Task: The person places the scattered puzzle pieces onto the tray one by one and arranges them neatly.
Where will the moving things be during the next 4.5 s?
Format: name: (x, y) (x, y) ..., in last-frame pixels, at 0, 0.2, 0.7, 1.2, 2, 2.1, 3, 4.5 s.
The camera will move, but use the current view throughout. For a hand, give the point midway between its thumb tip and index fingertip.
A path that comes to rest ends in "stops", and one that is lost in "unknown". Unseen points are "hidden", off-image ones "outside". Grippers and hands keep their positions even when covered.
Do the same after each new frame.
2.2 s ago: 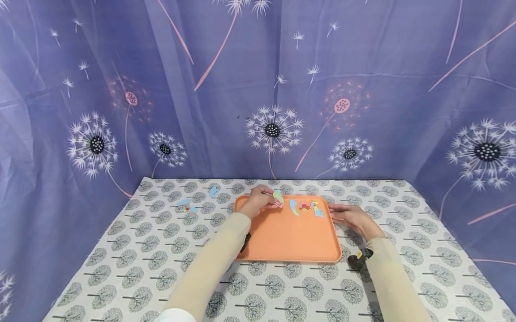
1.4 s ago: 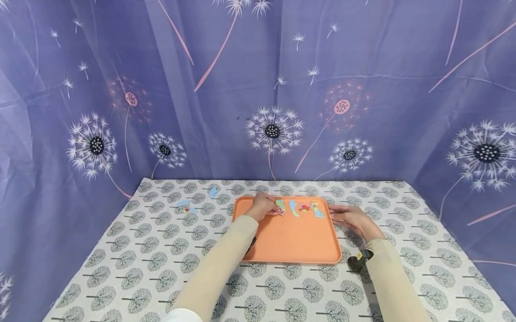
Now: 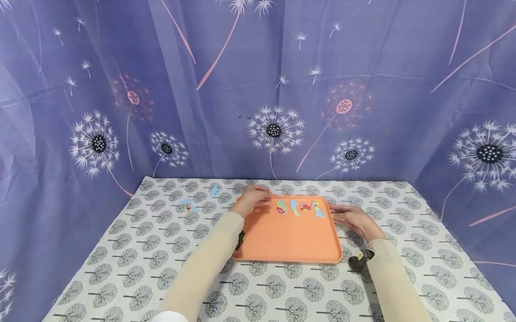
narrow light blue puzzle piece: (184, 202) (184, 202) (184, 202) (184, 202) (184, 202) (184, 202) (188, 202) (228, 186)
left hand: (273, 193) (265, 189) (231, 181) (199, 184) (180, 201) (181, 202) (187, 204) (229, 184)

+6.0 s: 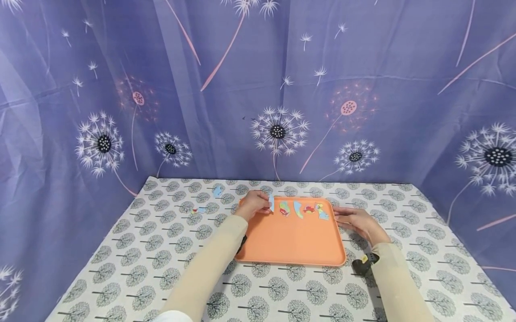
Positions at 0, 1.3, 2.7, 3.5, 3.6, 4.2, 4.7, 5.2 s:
left hand: (274, 203) (274, 205) (220, 185) (218, 190) (220, 191) (220, 193) (218, 190) (224, 189)

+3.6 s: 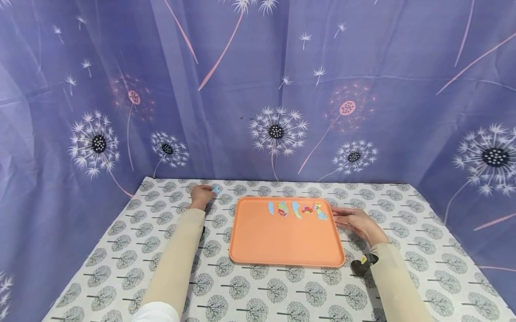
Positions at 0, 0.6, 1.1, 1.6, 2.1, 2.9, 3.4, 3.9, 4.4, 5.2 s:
wide light blue puzzle piece: (216, 190) (217, 190) (217, 191) (223, 190) (236, 191) (256, 200) (258, 205) stops
left hand: (218, 191) (218, 193) (216, 191) (222, 189) (235, 191) (256, 202) (259, 205) (261, 207) (261, 208) (252, 198)

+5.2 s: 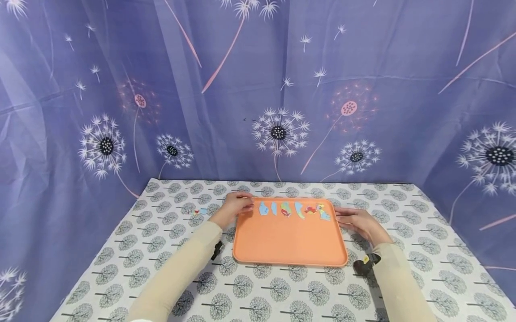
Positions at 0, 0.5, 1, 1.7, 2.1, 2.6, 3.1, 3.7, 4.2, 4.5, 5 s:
blue puzzle piece with red and white markings: (199, 212) (199, 212) (199, 212) (199, 212) (198, 211) (200, 211) (203, 208) (206, 203) (210, 204) (212, 201) (224, 201)
left hand: (255, 198) (226, 193) (200, 199) (189, 208) (191, 211) (193, 213) (195, 210) (199, 199) (206, 197) (211, 196) (224, 198)

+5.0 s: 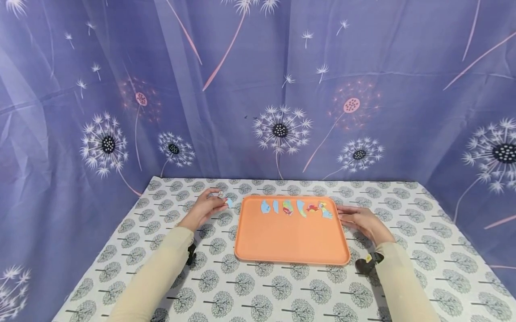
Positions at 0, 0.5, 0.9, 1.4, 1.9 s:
blue puzzle piece with red and white markings: (226, 199) (240, 201) (249, 203) (253, 207) (253, 208)
left hand: (225, 196) (239, 196) (249, 198) (253, 201) (254, 203)

